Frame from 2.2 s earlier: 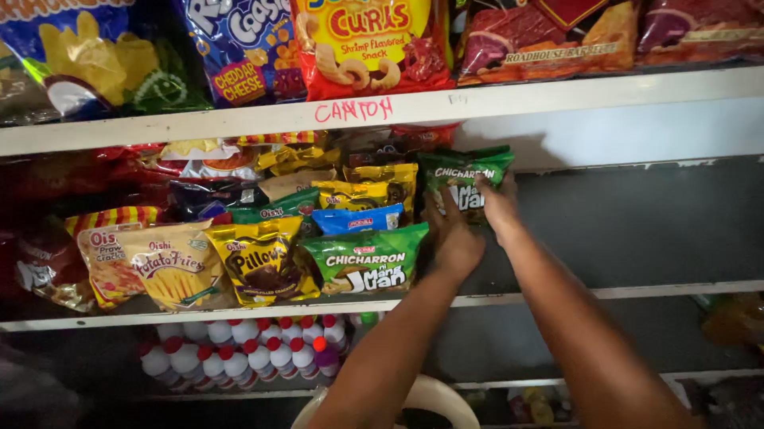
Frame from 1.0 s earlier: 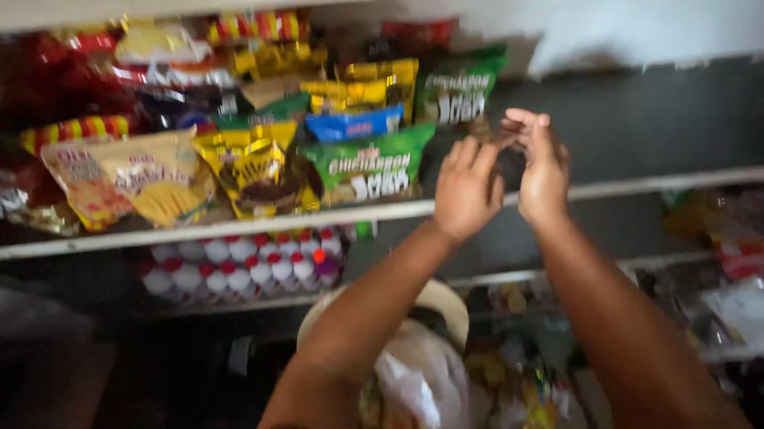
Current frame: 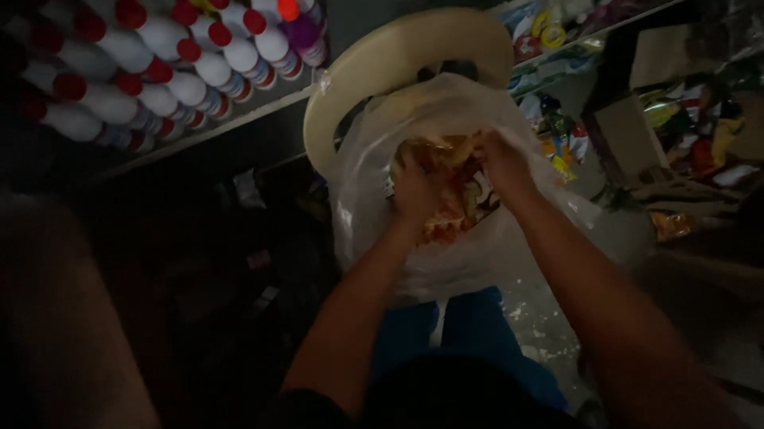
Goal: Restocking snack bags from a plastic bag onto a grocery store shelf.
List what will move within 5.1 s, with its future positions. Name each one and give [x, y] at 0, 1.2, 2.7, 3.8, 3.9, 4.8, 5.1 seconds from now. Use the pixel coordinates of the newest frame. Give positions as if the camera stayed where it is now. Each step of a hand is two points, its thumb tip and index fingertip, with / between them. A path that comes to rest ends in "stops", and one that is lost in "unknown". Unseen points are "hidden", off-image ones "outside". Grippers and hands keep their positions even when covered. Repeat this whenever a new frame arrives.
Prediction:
gold Oishi Crispy Patata bag: [444, 161] [437, 197] hidden hidden hidden hidden hidden
left hand: [435, 175]/[413, 148] [391, 139]/[391, 153] outside outside outside [421, 166]/[405, 160] [423, 159]/[385, 149]
right hand: [479, 141]/[471, 147] [490, 94]/[479, 115] outside outside outside [454, 183]/[453, 172] [450, 198]/[448, 187]

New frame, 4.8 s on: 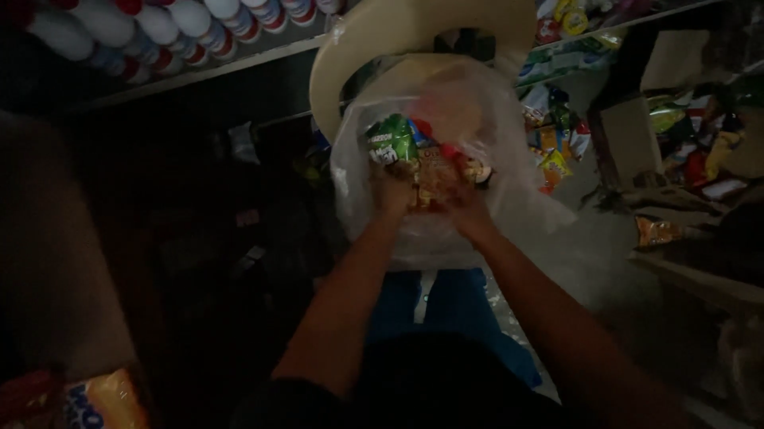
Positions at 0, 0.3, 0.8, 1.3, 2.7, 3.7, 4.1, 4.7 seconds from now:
green Mang Juan chicharron bag: [390, 141] [387, 144] [421, 147] [437, 160] outside outside hidden hidden
striped Oishi Prawn Crackers bag: hidden hidden hidden hidden hidden hidden [466, 171] [427, 167]
left hand: [409, 168]/[394, 159] [412, 161]/[374, 146] [434, 174]/[419, 159] [418, 155]/[402, 140] outside outside outside [431, 159]/[433, 144]
right hand: [440, 191]/[441, 179] [435, 205]/[434, 193] [423, 157]/[449, 151] [463, 148]/[463, 147] outside unknown

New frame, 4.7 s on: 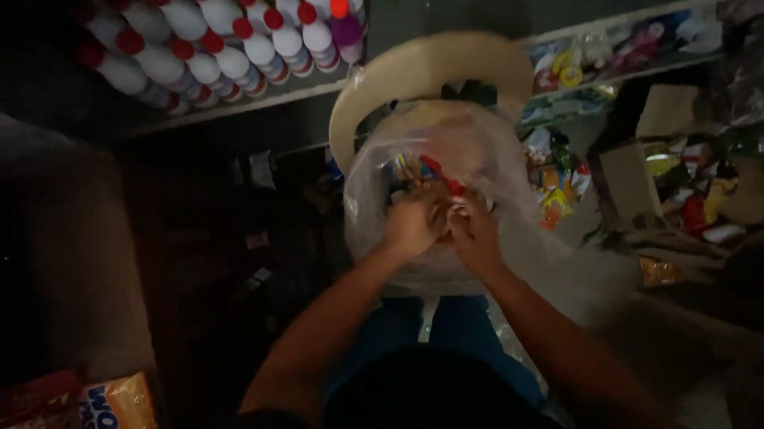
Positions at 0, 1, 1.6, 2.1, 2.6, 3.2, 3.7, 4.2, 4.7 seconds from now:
striped Oishi Prawn Crackers bag: [442, 220] [429, 213] [478, 268] outside outside outside outside stops
striped Oishi Prawn Crackers bag: hidden hidden hidden hidden hidden hidden [443, 249] [443, 249] [427, 229]
left hand: [445, 212]/[448, 198] [421, 227]/[409, 217] [433, 224]/[442, 223] outside outside outside outside [434, 213]/[437, 197] [416, 239]/[412, 237]
right hand: [451, 211]/[450, 195] [463, 193]/[460, 188] [531, 170]/[493, 177] outside outside outside outside [507, 203]/[483, 199] [468, 156]/[467, 157]

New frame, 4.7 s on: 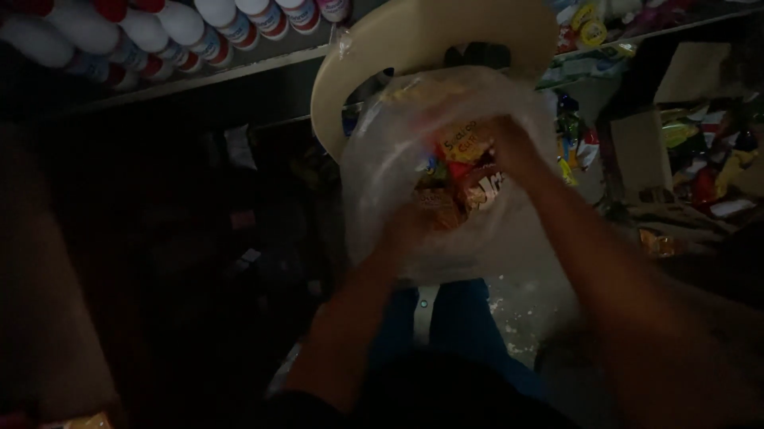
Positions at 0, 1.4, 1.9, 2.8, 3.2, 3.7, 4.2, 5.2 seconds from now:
striped Oishi Prawn Crackers bag: [438, 209] [552, 157] hidden hidden hidden hidden hidden hidden
translucent white plastic bag: [444, 176] [466, 159] [466, 159] [466, 159] [466, 159] [466, 159] [466, 159] [460, 121]
left hand: [425, 219]/[421, 216] [463, 72]/outside unknown
right hand: [485, 127]/[484, 129] [543, 156]/[665, 33] unknown

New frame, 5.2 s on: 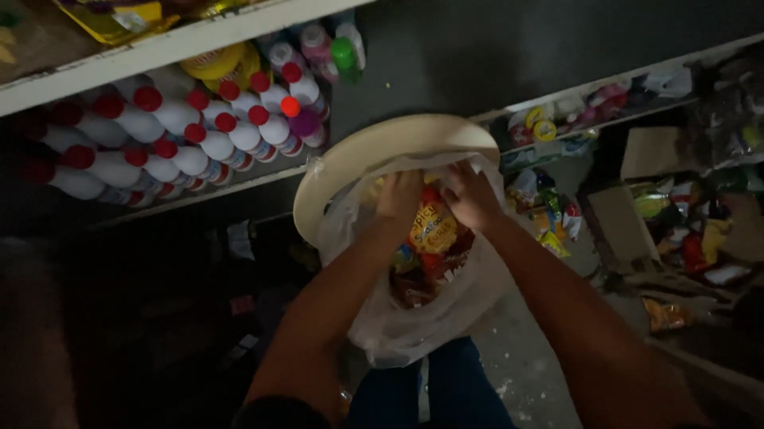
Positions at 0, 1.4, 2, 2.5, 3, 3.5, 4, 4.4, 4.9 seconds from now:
yellow Oishi Pillows bag: hidden [380, 286] outside hidden hidden hidden hidden hidden hidden
red Spicy Seafood Curls bag: [433, 224] [433, 224] [433, 224] [433, 224] [433, 224] [433, 224] [433, 224] [433, 224] [433, 208]
left hand: [406, 207]/[423, 163] [364, 264]/[369, 238] [355, 280]/[349, 251] [311, 167]/[268, 101] unknown
right hand: [443, 188]/[446, 152] [406, 256]/[390, 243] [496, 292]/[508, 207] [515, 95]/[495, 49] unknown

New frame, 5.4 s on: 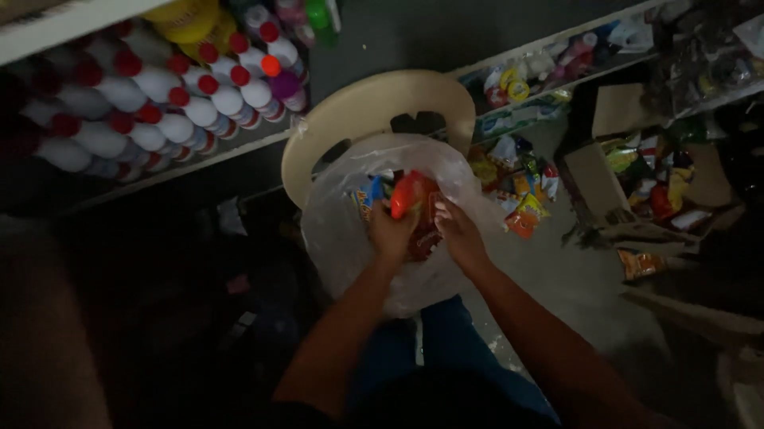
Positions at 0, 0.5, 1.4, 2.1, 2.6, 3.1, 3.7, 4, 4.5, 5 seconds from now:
red Spicy Seafood Curls bag: [412, 200] [385, 223] outside outside outside hidden hidden hidden hidden hidden
dark red Mang Juan chicharron bag: [425, 240] [425, 240] [425, 240] [425, 240] [425, 240] [425, 240] [425, 240] [455, 218] [455, 217] [413, 218]
left hand: [409, 210]/[390, 203] [387, 249]/[350, 229] outside unknown
right hand: [438, 214]/[439, 200] [416, 195]/[409, 197] outside unknown

